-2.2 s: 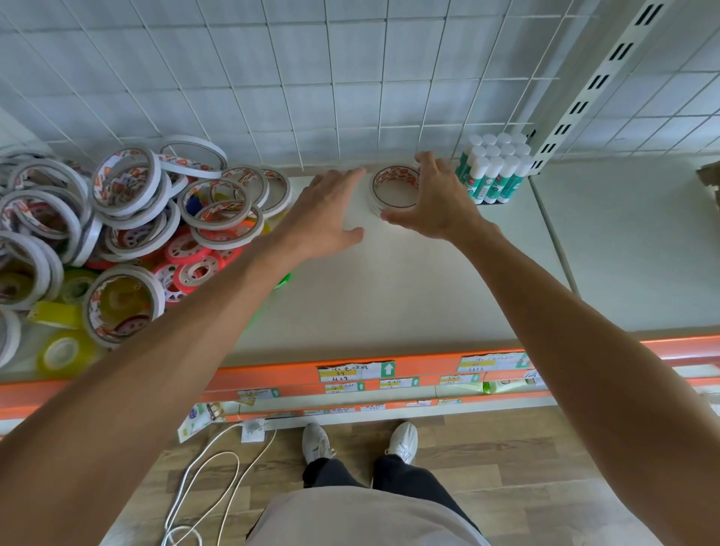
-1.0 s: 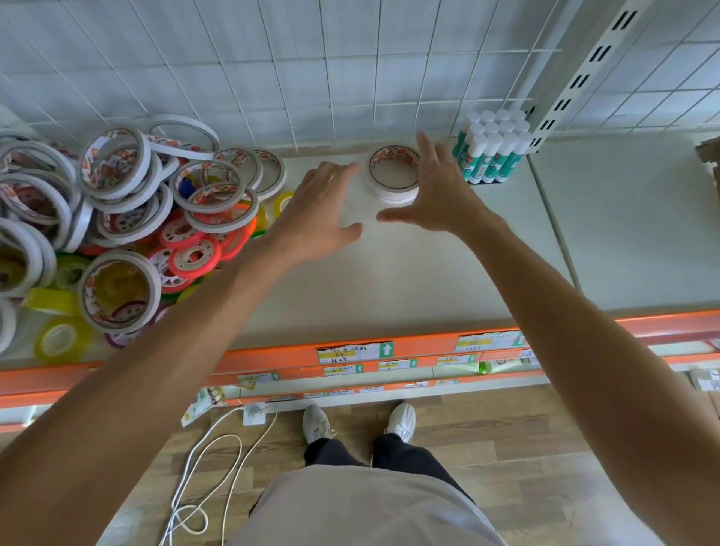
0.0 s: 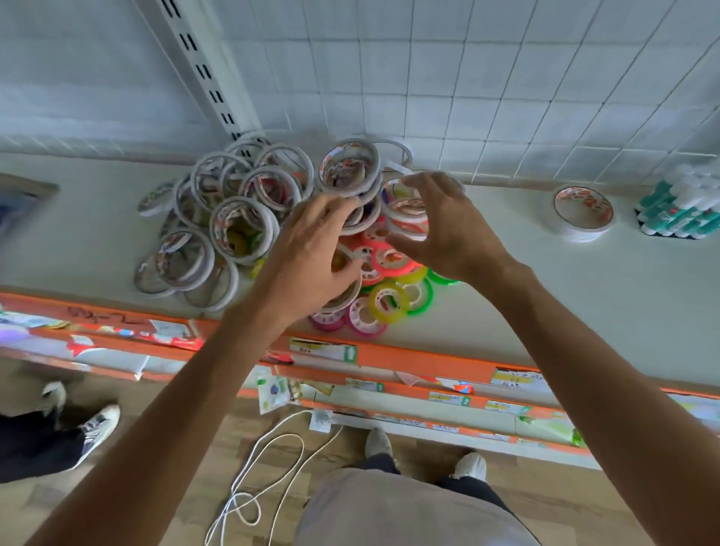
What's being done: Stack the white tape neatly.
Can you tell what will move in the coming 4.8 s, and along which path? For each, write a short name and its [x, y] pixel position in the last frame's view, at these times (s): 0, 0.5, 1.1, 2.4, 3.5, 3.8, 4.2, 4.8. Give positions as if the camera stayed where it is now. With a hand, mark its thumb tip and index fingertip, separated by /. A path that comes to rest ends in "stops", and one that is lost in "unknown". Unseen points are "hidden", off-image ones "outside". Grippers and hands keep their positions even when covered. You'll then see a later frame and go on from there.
white tape roll: [349, 168] [341, 170] [444, 209] [581, 202] stops
white tape roll: [352, 184] [352, 184] [338, 178] [533, 272] stops
left hand: [360, 256]/[353, 201] [305, 262]/[293, 212] [370, 206]/[338, 165] [552, 299]/[514, 239] [555, 299]/[518, 239] stops
right hand: [385, 237]/[403, 180] [328, 202]/[349, 127] [416, 234]/[459, 175] [556, 222]/[604, 174] [562, 230]/[612, 180] [563, 238]/[597, 187] [570, 233]/[577, 226] [579, 237]/[583, 224]

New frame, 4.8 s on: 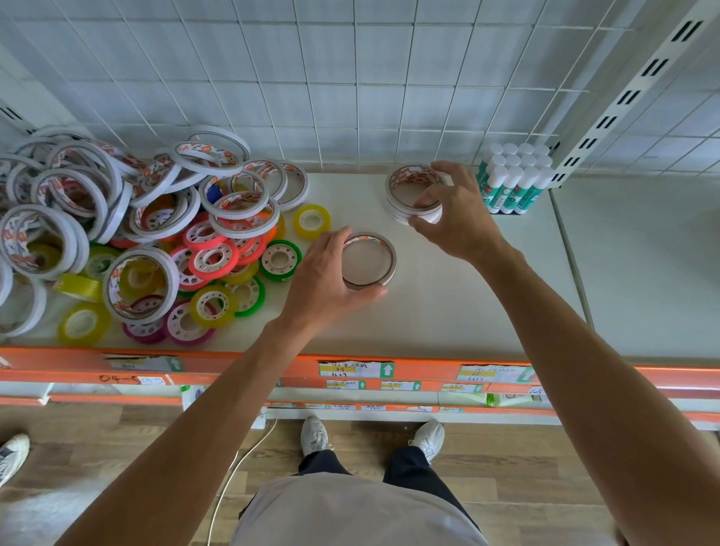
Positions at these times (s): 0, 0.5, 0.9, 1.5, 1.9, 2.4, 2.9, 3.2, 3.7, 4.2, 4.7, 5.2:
white tape roll: [367, 261] [367, 262] [366, 256] [419, 176] stops
left hand: [385, 286]/[349, 229] [384, 288]/[350, 231] [380, 285]/[354, 230] [437, 205]/[409, 155] [441, 212]/[413, 159] [437, 215]/[410, 160] [433, 215]/[413, 151] [433, 218]/[410, 157] [423, 229]/[400, 167] [419, 233]/[391, 169] [259, 289]/[232, 212] [262, 276]/[248, 220]
right hand: [413, 221]/[418, 208] [426, 218]/[425, 204] [425, 223]/[436, 179] [440, 252]/[461, 219] [442, 254]/[459, 223] [440, 254]/[455, 227] [440, 254]/[456, 229] [440, 255]/[456, 230] [439, 256]/[455, 234] [440, 257]/[454, 236] [298, 246]/[299, 221] [393, 216]/[413, 190]

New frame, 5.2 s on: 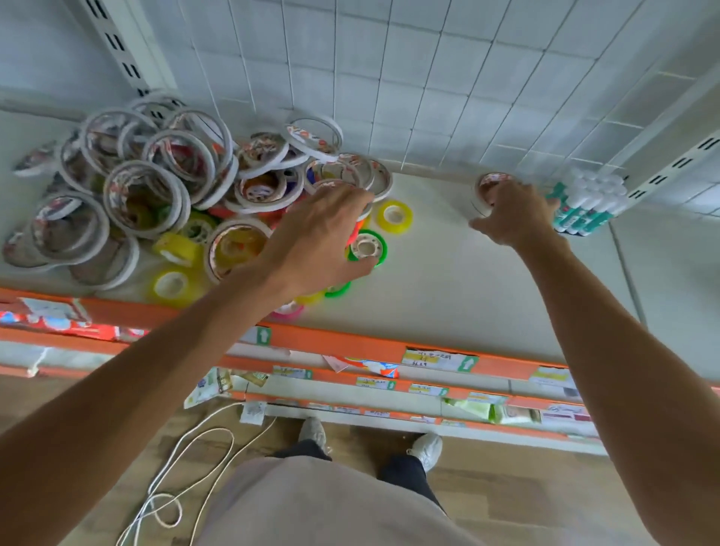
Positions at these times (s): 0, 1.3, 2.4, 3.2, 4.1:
white tape roll: [332, 178] [332, 178] [333, 178] [482, 286] [530, 200]
white tape roll: [261, 154] [261, 154] [264, 151] [415, 281] [443, 236]
left hand: [373, 259]/[366, 204] [455, 261]/[448, 218] [264, 167]/[259, 163] [409, 316]/[410, 310] [454, 274]/[441, 208]
right hand: [474, 222]/[492, 201] [484, 218]/[492, 202] [312, 192]/[352, 203] [464, 320]/[488, 284] [500, 221]/[542, 193]

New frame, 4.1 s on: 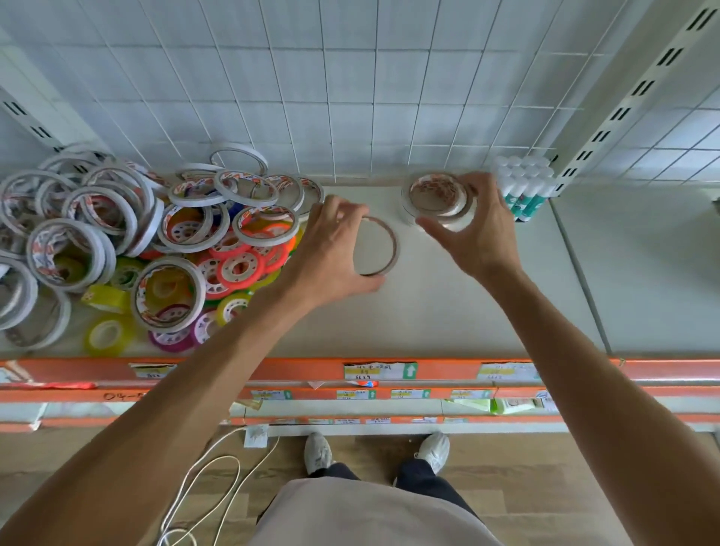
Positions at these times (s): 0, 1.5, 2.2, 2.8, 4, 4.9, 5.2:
white tape roll: [369, 247] [389, 251] [436, 216] [444, 184] [441, 185] stops
left hand: [381, 284]/[361, 219] [404, 284]/[380, 222] [447, 245]/[426, 185] [458, 210]/[426, 172] [451, 218]/[426, 169] [414, 216]/[406, 191] [427, 219]/[413, 176]
right hand: [421, 223]/[459, 188] [411, 216]/[458, 163] [455, 271]/[474, 229] [469, 270]/[479, 239] [461, 275]/[471, 249] [453, 278]/[461, 251] [452, 245]/[466, 212]

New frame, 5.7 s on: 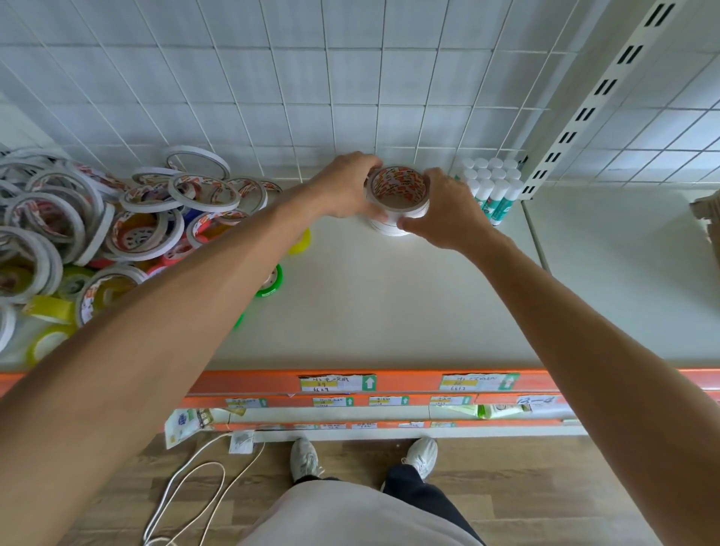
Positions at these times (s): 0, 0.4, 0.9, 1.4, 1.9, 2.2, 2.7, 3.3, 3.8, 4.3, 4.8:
white tape roll: [111, 296] [111, 296] [111, 296] [111, 296] [111, 296] [111, 307] [155, 293] [210, 294] [368, 257] [399, 182] [396, 182]
white tape roll: hidden hidden hidden hidden hidden hidden [91, 305] [116, 310] [287, 287] [360, 270] [367, 278]
left hand: [388, 224]/[380, 174] [387, 224]/[380, 176] [365, 232]/[355, 176] [215, 277]/[199, 219] [49, 347]/[31, 300] [39, 351]/[25, 311] [96, 338]/[68, 287] [135, 340]/[96, 276] [298, 318]/[273, 261] [379, 297]/[340, 240] [388, 303]/[344, 246]
right hand: [397, 222]/[422, 182] [390, 221]/[422, 184] [398, 240]/[423, 186] [266, 261]/[267, 211] [110, 319]/[106, 272] [79, 357]/[75, 274] [119, 336]/[131, 250] [179, 333]/[199, 257] [347, 291]/[379, 220] [380, 205]/[412, 140] [380, 205]/[407, 143]

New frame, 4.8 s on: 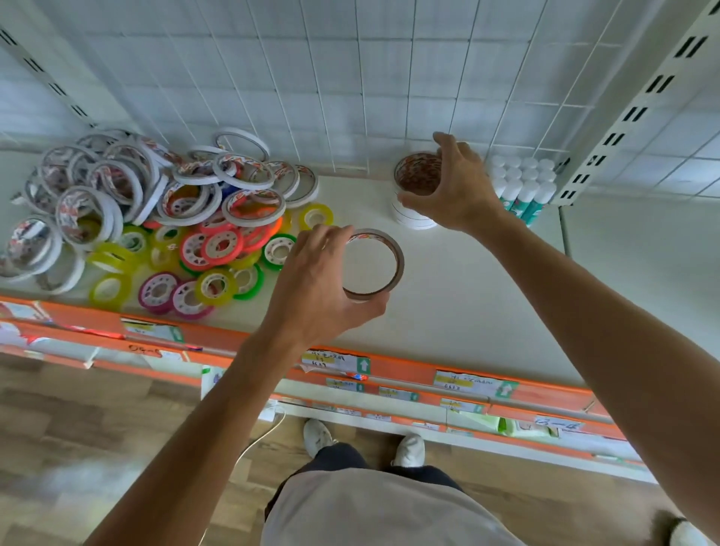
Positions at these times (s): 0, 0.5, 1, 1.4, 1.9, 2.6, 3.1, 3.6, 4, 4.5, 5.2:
white tape roll: [370, 263] [375, 259] [377, 253] [374, 226] [419, 163] [430, 166] [429, 171] [429, 170] [429, 171] [430, 172] [424, 172]
left hand: [385, 290]/[354, 231] [391, 285]/[358, 227] [394, 276]/[356, 220] [394, 251]/[355, 195] [436, 192]/[395, 150] [454, 187]/[407, 149] [439, 210]/[414, 152] [433, 212]/[428, 144] [434, 213]/[431, 143] [431, 220]/[429, 148] [408, 229]/[401, 195]
right hand: [399, 196]/[435, 137] [401, 202]/[438, 142] [402, 204]/[438, 142] [409, 216]/[445, 146] [435, 240]/[460, 180] [442, 253]/[474, 198] [437, 254]/[467, 201] [438, 259]/[465, 207] [434, 255]/[461, 211] [432, 255]/[461, 204] [434, 223]/[452, 208]

